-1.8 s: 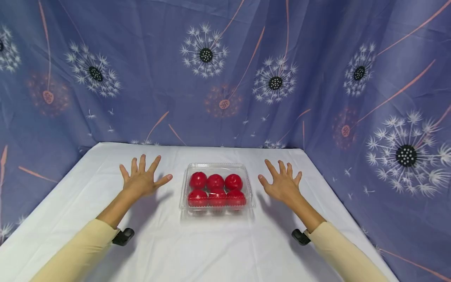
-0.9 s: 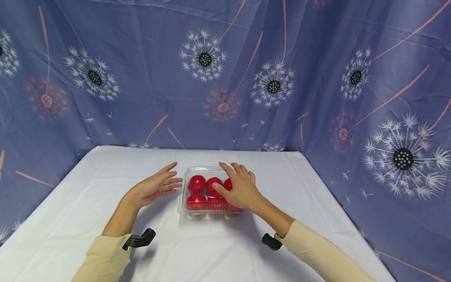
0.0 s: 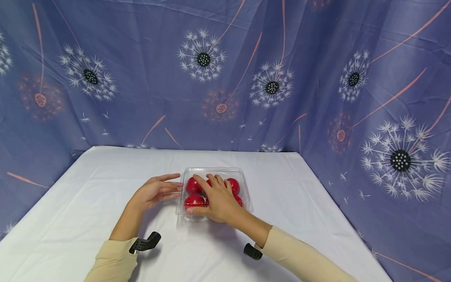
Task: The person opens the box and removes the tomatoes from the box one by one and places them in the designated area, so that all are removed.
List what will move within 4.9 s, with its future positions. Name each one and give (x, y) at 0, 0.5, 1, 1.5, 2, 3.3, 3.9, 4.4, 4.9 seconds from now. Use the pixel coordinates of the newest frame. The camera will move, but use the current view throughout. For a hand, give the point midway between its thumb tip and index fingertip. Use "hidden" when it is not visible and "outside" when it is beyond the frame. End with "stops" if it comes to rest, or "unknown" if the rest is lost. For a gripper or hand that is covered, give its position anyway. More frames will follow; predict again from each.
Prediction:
right hand: (189, 194) (185, 198) stops

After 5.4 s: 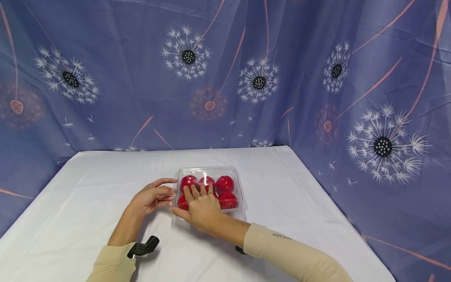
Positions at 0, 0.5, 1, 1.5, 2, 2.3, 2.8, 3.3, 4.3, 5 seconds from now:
clear plastic box lid: (207, 188) (206, 188) (207, 187) (207, 187) (206, 187) (206, 186) (206, 185) (206, 179) (205, 156) (202, 144)
right hand: (176, 200) (176, 199) (177, 200) (177, 201) (177, 200) (179, 200) (192, 195) (207, 185) (226, 151) (231, 146)

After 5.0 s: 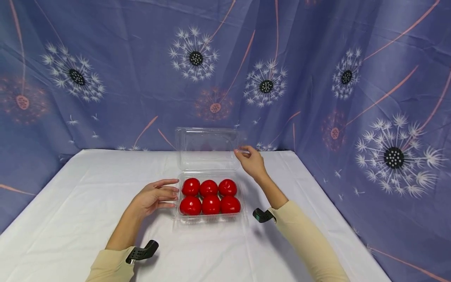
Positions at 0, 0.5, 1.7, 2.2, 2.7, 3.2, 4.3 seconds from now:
clear plastic box lid: (207, 147) (208, 152) (207, 161) stops
right hand: (236, 150) (237, 160) (233, 161) (205, 165) (192, 177) (190, 183) (187, 187)

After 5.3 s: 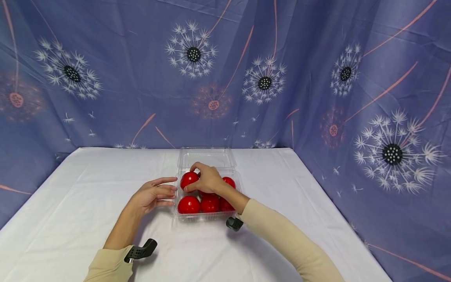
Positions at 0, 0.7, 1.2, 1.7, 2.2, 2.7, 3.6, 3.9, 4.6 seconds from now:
red tomato: (190, 181) (199, 170) (211, 166) (220, 164) (232, 161) (242, 160) (253, 161) (252, 164) (250, 165)
right hand: (186, 182) (196, 169) (207, 165) (217, 162) (228, 157) (239, 158) (252, 158) (252, 159) (250, 163)

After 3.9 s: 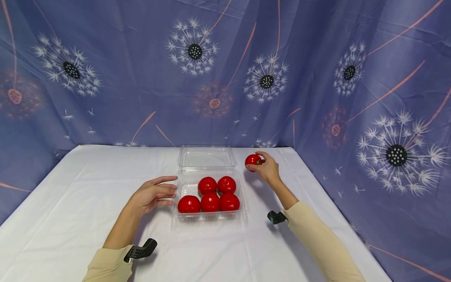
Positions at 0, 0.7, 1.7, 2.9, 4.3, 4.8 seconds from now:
right hand: (253, 159) (251, 162) (251, 164) (233, 157) (208, 183) (209, 186)

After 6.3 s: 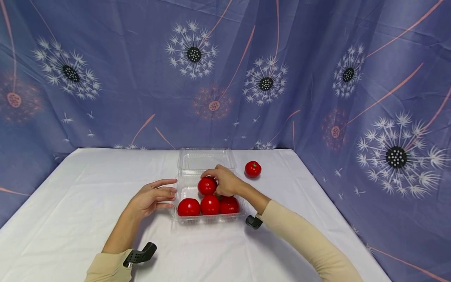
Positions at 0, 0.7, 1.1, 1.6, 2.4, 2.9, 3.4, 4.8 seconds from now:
red tomato: (207, 186) (213, 178) (219, 174) (225, 169) (238, 164) (248, 161) (256, 159) (273, 160)
right hand: (209, 186) (212, 180) (218, 176) (222, 170) (239, 164) (247, 159) (256, 156) (274, 156)

